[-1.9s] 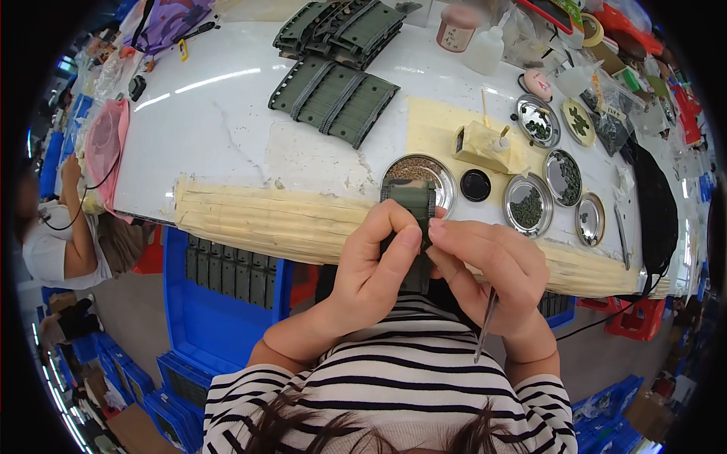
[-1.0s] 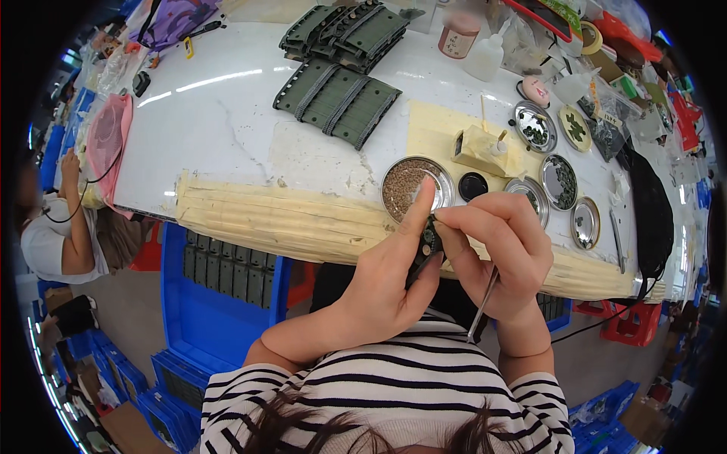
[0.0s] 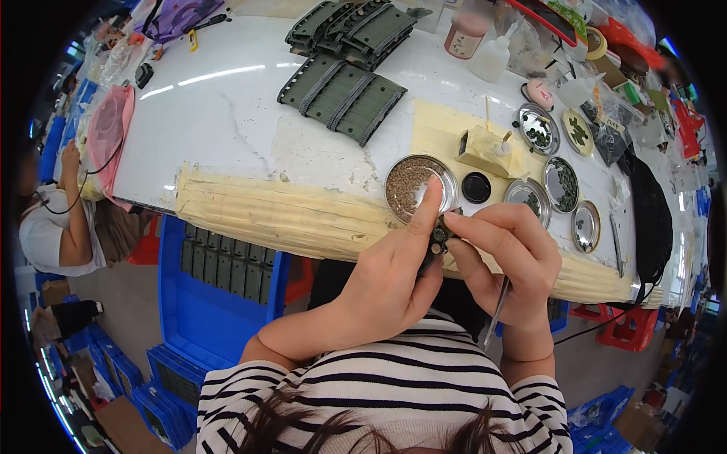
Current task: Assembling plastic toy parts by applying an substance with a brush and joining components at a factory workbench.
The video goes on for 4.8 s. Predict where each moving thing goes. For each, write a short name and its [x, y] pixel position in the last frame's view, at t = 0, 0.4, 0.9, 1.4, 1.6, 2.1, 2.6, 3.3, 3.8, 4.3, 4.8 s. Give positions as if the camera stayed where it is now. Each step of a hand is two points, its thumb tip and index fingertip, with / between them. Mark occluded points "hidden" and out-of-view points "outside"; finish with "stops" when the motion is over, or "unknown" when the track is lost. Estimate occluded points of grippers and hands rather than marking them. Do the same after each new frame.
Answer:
curved dark green plastic toy panel: [436, 241] [439, 238] [440, 238] [422, 222] [428, 237] [447, 238] [438, 217] [443, 216] [438, 217] [433, 230] [437, 247]
metal tweezers: [500, 302] [498, 304] [491, 305] [542, 291] [582, 245] [538, 154] [621, 209] [560, 217] [586, 201] [528, 164] [534, 299]
small wooden-handled glue brush: [507, 137] [507, 137] [507, 137] [507, 137] [507, 137] [507, 130] [572, 146] [501, 174] [533, 158] [514, 138] [510, 139]
left hand: [434, 259]/[430, 180] [429, 259]/[432, 180] [427, 260]/[435, 180] [421, 236]/[419, 170] [407, 224]/[435, 180] [428, 209]/[463, 203] [456, 230]/[459, 172] [451, 224]/[460, 175] [451, 226]/[455, 169] [397, 199]/[459, 194] [404, 210]/[467, 226]
right hand: [454, 242]/[458, 216] [449, 248]/[462, 222] [446, 249]/[462, 223] [488, 243]/[509, 211] [547, 183]/[546, 175] [518, 144]/[517, 131] [574, 138]/[565, 136] [515, 163]/[506, 160] [545, 146]/[535, 144] [517, 138]/[524, 136] [489, 236]/[499, 210]

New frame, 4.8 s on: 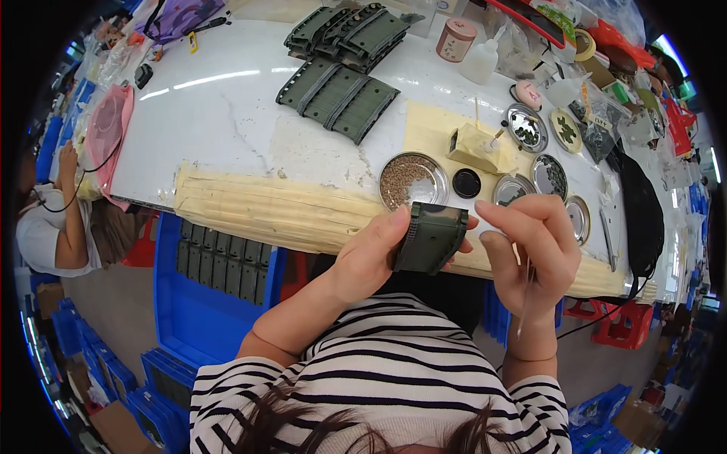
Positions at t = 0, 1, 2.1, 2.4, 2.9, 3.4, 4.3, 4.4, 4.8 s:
curved dark green plastic toy panel: [432, 238] [438, 250] [431, 239] [428, 239] [384, 232] [210, 147] stops
curved dark green plastic toy panel: [365, 109] [365, 109] [365, 109] [365, 109] [365, 109] [365, 109] [373, 112] [373, 113] [442, 228]
metal tweezers: [527, 284] [516, 253] [562, 239] [543, 257] [576, 246] [571, 244] [552, 254] [550, 243] [534, 223]
left hand: [399, 202]/[460, 219] [412, 220]/[465, 237] [392, 199]/[462, 215] [390, 200]/[457, 214] [375, 235]/[399, 194] [228, 147]/[212, 123] [358, 134]/[352, 125] [351, 147]/[344, 138] [396, 270]/[388, 243]
right hand: [481, 225]/[491, 200] [476, 264]/[481, 223] [528, 259]/[521, 213] [503, 261]/[503, 229] [566, 267]/[548, 224] [570, 254]/[549, 223] [559, 267]/[516, 240] [541, 252]/[515, 231] [467, 265]/[517, 233]

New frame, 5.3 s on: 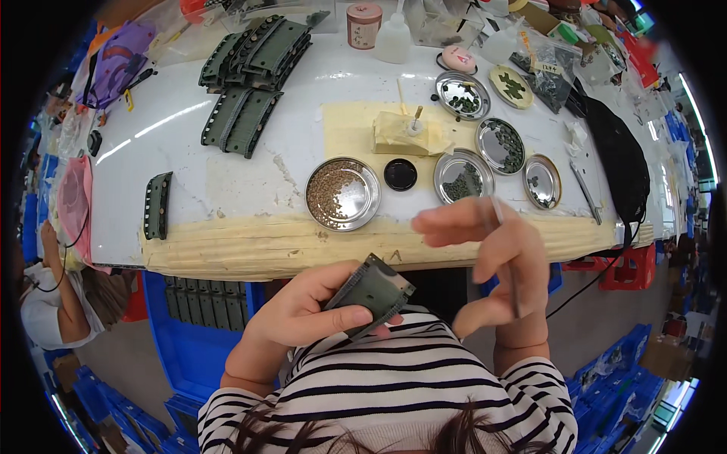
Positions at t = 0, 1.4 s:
curved dark green plastic toy panel: [366, 299] [359, 254]
metal tweezers: [510, 255] [516, 169]
left hand: [366, 317]/[389, 283] [372, 270]/[370, 208]
right hand: [464, 322]/[484, 264] [482, 164]/[483, 165]

